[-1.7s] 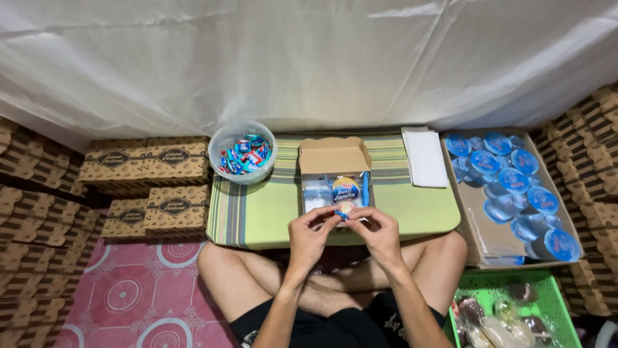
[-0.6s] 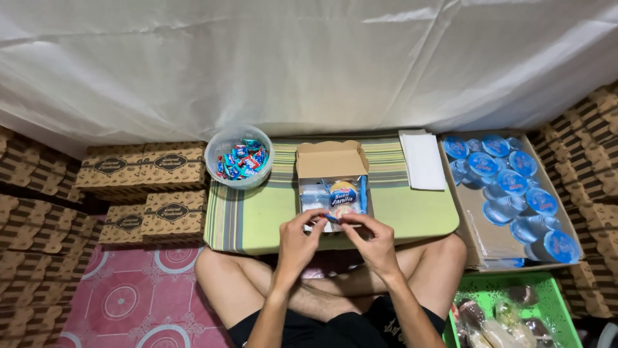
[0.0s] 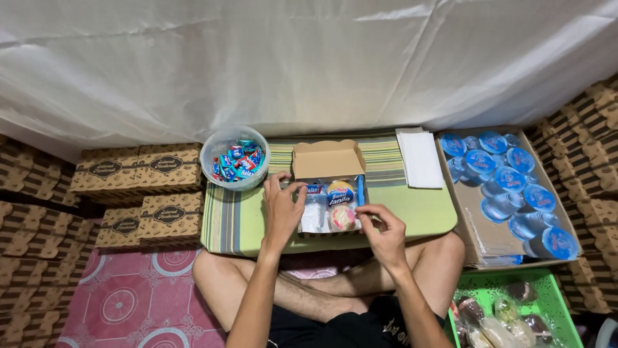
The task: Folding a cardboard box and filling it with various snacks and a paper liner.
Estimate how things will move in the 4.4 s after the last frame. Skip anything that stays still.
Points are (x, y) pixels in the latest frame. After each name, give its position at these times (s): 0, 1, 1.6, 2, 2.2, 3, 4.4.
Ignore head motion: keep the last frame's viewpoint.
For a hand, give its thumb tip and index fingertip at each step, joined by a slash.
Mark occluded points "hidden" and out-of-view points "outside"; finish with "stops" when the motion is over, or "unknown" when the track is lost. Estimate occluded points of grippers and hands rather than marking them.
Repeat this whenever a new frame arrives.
brown printed cardboard snack box: (330, 191) (333, 190) (335, 203) stops
left hand: (304, 189)/(307, 188) (299, 183)/(291, 165) (295, 204)/(296, 181) (293, 217)/(301, 201) (294, 225)/(301, 210) (304, 232)/(301, 214) (339, 231)/(339, 229)
right hand: (361, 215)/(357, 210) (367, 173)/(375, 155) (372, 200)/(373, 177) (372, 212)/(371, 190) (376, 217)/(370, 198) (372, 230)/(371, 211) (341, 231)/(340, 228)

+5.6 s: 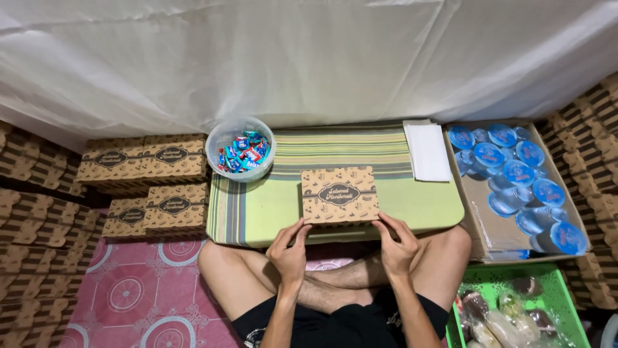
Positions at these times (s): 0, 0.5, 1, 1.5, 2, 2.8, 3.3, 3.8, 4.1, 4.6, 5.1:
left hand: (311, 224)/(303, 219) (314, 209)/(291, 191) (309, 184)/(299, 177) (304, 186)/(300, 176) (339, 163)/(337, 159) (337, 164)/(337, 172) (337, 165)/(337, 172) (320, 160)/(325, 155) (336, 202)/(334, 194) (340, 221)/(341, 214) (324, 230)/(303, 200)
right hand: (373, 221)/(379, 215) (382, 217)/(383, 202) (372, 186)/(370, 176) (374, 188)/(369, 181) (346, 164)/(344, 162) (345, 166)/(342, 167) (347, 165)/(344, 168) (365, 158)/(360, 155) (369, 192)/(363, 185) (350, 219)/(348, 208) (376, 204)/(382, 187)

